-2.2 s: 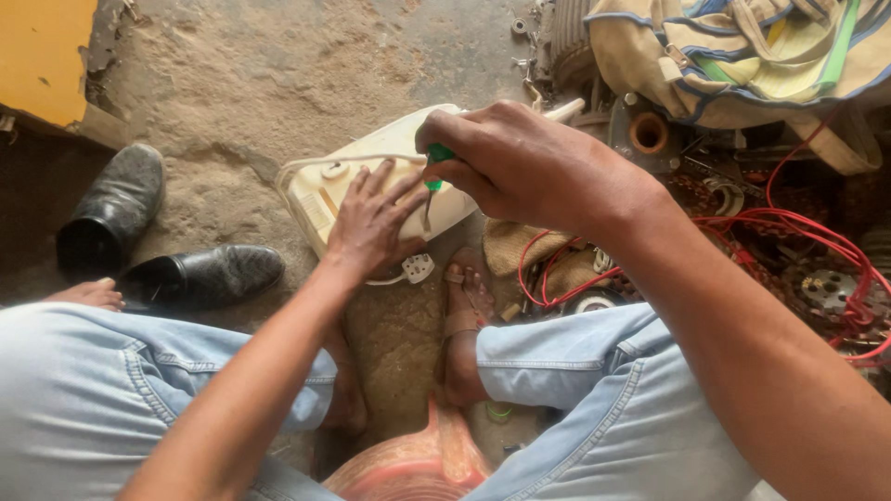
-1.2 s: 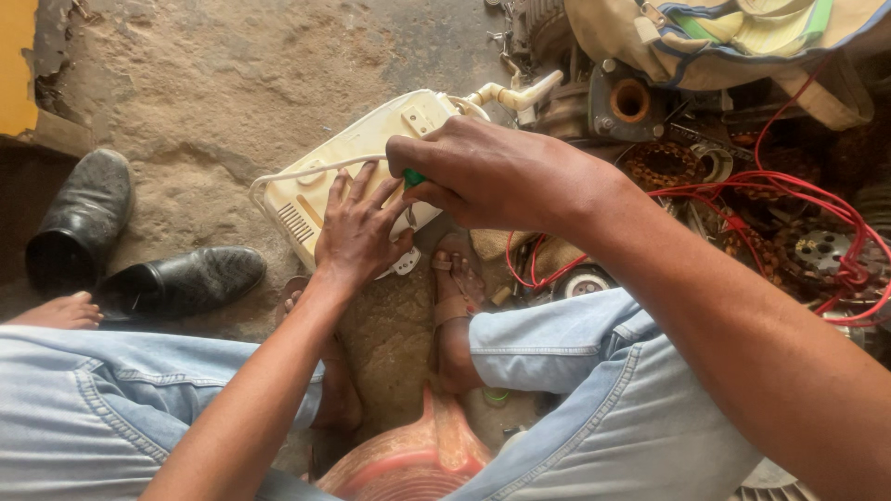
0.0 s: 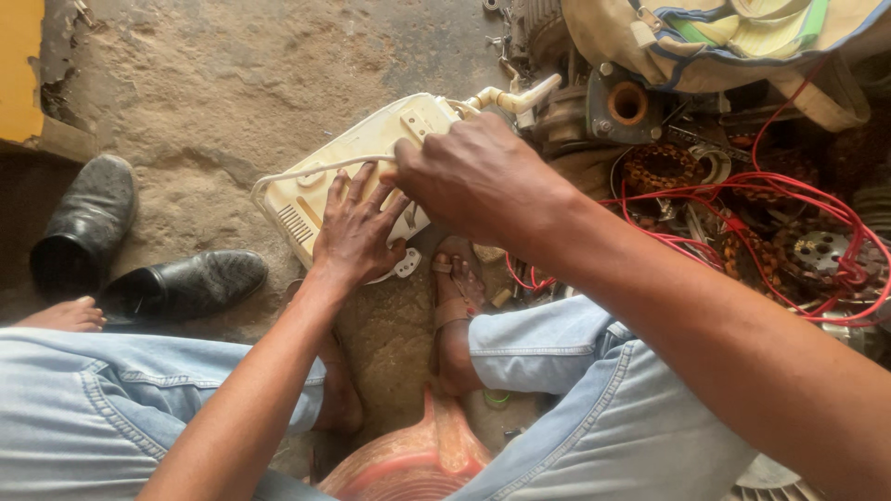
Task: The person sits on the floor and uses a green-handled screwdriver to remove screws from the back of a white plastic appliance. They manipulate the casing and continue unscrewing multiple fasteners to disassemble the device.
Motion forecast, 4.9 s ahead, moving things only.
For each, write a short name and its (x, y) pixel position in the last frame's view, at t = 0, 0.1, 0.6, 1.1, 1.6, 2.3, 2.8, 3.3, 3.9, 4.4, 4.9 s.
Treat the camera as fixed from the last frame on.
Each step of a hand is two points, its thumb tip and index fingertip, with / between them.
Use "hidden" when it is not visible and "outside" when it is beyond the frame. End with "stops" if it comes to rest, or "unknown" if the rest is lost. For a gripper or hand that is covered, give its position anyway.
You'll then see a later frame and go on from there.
white plastic appliance: (369, 184) (368, 183) (373, 184) (375, 183) (374, 186) (377, 184) (376, 190) (377, 189) (384, 198) (390, 208) (376, 215)
green-handled screwdriver: (411, 188) (409, 187) (403, 191) (412, 178) (410, 177) (401, 174) (406, 178) (395, 183) (400, 82) (383, 27) (339, 134)
left hand: (404, 251)/(410, 190) (403, 252)/(411, 190) (417, 223)/(421, 208) (423, 221)/(417, 209) (424, 218)/(418, 207) (416, 213)/(409, 191) (418, 220)/(414, 212) (420, 224)/(411, 199) (431, 251)/(425, 216) (385, 203)/(334, 174) (376, 204)/(334, 179)
right hand: (428, 186)/(418, 162) (421, 187)/(404, 162) (413, 203)/(383, 175) (423, 175)/(402, 150) (407, 154)/(409, 149) (388, 189)/(398, 141) (403, 189)/(412, 153) (400, 203)/(409, 166) (403, 59)/(386, 27) (387, 18)/outside (350, 146)/(346, 131)

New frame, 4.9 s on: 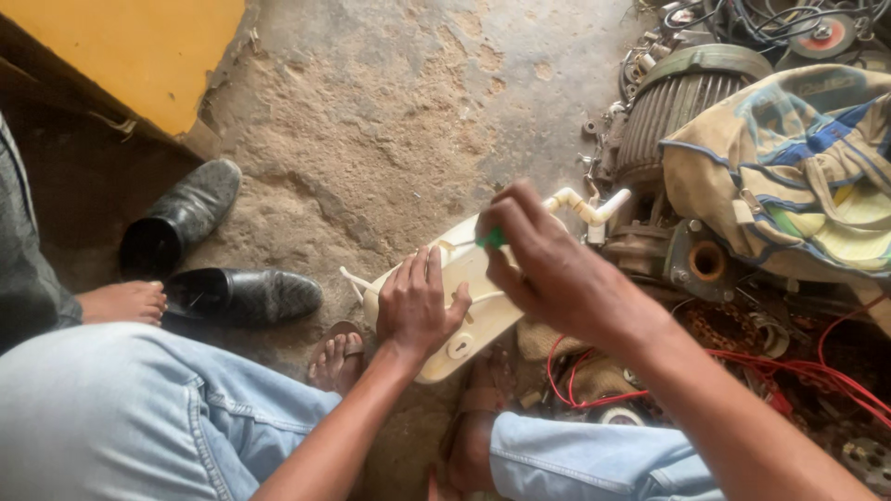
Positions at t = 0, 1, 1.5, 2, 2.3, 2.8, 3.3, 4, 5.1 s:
white plastic appliance: (457, 292) (453, 281) (450, 276) stops
green-handled screwdriver: (483, 241) (469, 214) (456, 206) (453, 197) (461, 208) (464, 207) (466, 218) (476, 212) (460, 239)
right hand: (489, 254)/(490, 240) (503, 250)/(472, 207) (495, 252)/(460, 201) (484, 234)/(457, 188) (492, 238)/(465, 204) (489, 237)/(467, 203) (468, 241)/(484, 231) (476, 223)/(507, 229) (469, 268)/(486, 256)

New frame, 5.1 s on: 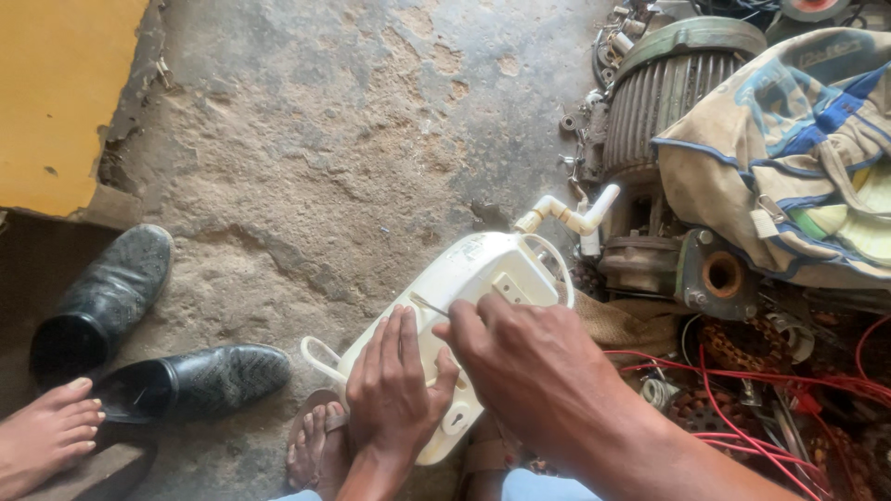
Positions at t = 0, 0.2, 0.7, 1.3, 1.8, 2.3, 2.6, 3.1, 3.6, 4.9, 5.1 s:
white plastic appliance: (441, 344) (448, 345) (448, 351) (455, 354) (458, 349) (458, 357) stops
green-handled screwdriver: (451, 317) (449, 322) (449, 299) (424, 320) (430, 333) (443, 328) (446, 314) (476, 321) (464, 311) (457, 314) (476, 329)
left hand: (439, 350)/(403, 310) (439, 352)/(404, 313) (448, 348)/(410, 310) (453, 347)/(415, 306) (442, 336)/(409, 299) (444, 355)/(420, 309) (456, 354)/(421, 309) (461, 369)/(423, 309) (457, 356)/(426, 314) (462, 360)/(422, 310) (466, 366)/(422, 311)
right hand: (469, 356)/(486, 333) (497, 367)/(476, 333) (474, 251)/(465, 269) (453, 268)/(450, 297) (458, 295)/(442, 317) (470, 286)/(457, 289) (471, 263)/(457, 294) (503, 294)/(481, 298) (496, 263)/(491, 298) (481, 291)/(468, 295) (499, 309)/(504, 303)

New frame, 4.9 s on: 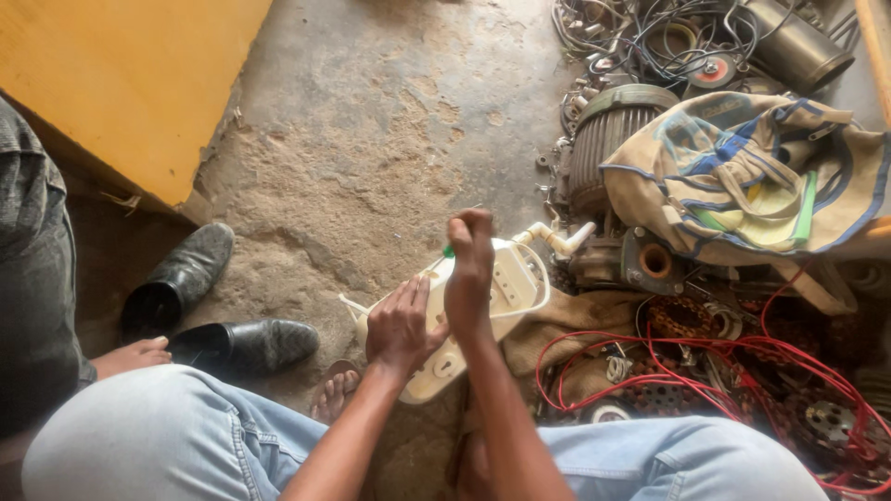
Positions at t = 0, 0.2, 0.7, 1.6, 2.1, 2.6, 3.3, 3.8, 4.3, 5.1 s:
white plastic appliance: (448, 316) (451, 313) (449, 310) (449, 311) (459, 315) (459, 306) (452, 299) stops
green-handled screwdriver: (448, 252) (461, 264) (468, 264) (441, 257) (462, 246) (480, 252) (463, 272) stops
left hand: (453, 315)/(424, 277) (456, 320)/(424, 278) (445, 310)/(424, 277) (449, 309)/(427, 276) (453, 306)/(430, 285) (459, 297)/(424, 274) (446, 287)/(416, 272) (441, 285)/(416, 273) (438, 278)/(416, 276) (437, 278)/(417, 276)
right hand: (465, 236)/(457, 240) (477, 250)/(480, 246) (508, 242)/(484, 253) (456, 207)/(468, 237) (470, 243)/(492, 255) (493, 247)/(510, 251) (481, 303)/(491, 279) (488, 311)/(474, 279) (498, 314)/(481, 283) (482, 308)/(492, 288)

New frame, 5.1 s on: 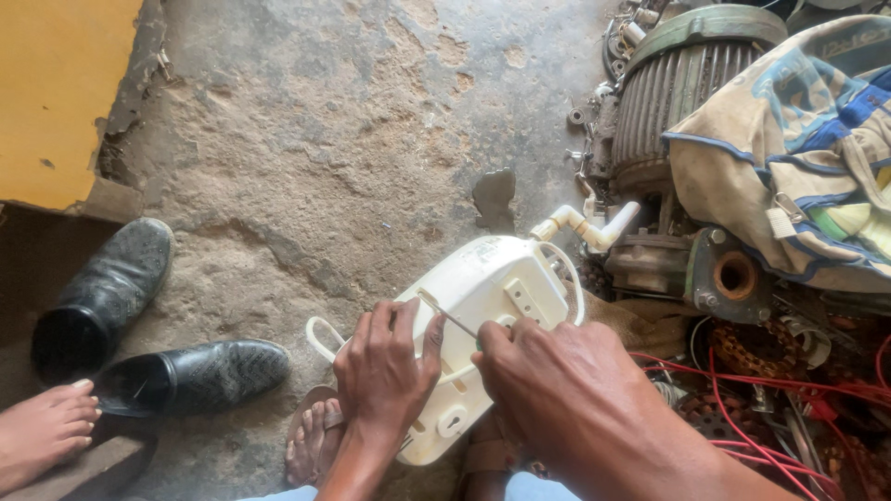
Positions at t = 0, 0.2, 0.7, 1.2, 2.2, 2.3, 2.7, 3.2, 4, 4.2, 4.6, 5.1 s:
green-handled screwdriver: (477, 338) (479, 340) (464, 319) (470, 318) (467, 329) (453, 333) (473, 319) (472, 282) (464, 299) (449, 312) (454, 328) (454, 345)
left hand: (439, 318)/(412, 309) (439, 319)/(410, 309) (443, 321)/(412, 309) (444, 318)/(422, 295) (439, 315)/(422, 299) (441, 313)/(422, 298) (440, 310)/(421, 297) (440, 308)/(418, 294) (444, 305)/(421, 293) (442, 306)/(423, 289) (430, 298)/(424, 292) (431, 298)/(423, 290)
right hand: (508, 391)/(521, 359) (508, 383)/(525, 366) (520, 366)/(481, 314) (459, 328)/(479, 307) (509, 285)/(490, 306) (497, 281)/(487, 297) (521, 289)/(509, 292) (494, 232)/(495, 242) (470, 293)/(489, 290) (474, 310)/(451, 295) (449, 328)/(490, 308) (465, 346)/(504, 321)

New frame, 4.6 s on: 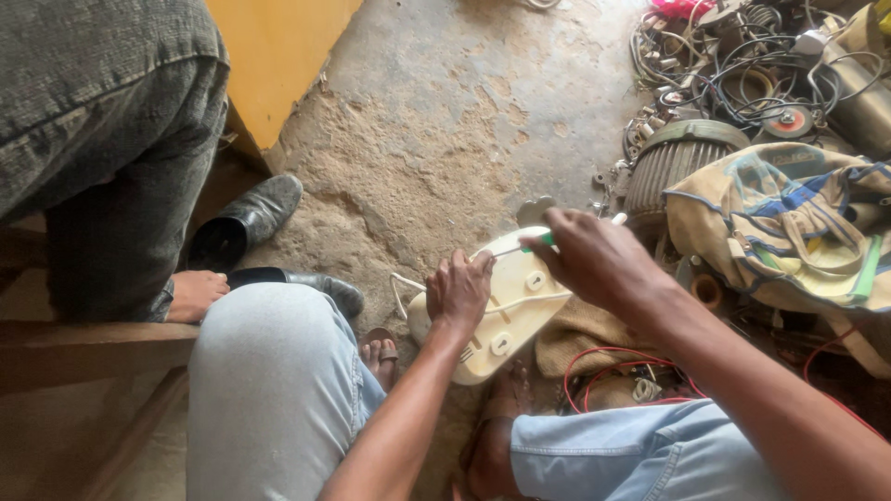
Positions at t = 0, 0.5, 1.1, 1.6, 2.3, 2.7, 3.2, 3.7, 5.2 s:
left hand: (487, 262)/(481, 260) (488, 262)/(481, 258) (489, 262)/(482, 259) (495, 257)/(501, 246) stops
right hand: (530, 240)/(552, 241) (542, 246)/(566, 240) (554, 243)/(560, 248) (566, 257)/(547, 228) (541, 231)/(576, 256) (560, 246)/(550, 225) (549, 225)/(588, 261) (547, 232)/(579, 248) (554, 231)/(568, 231)

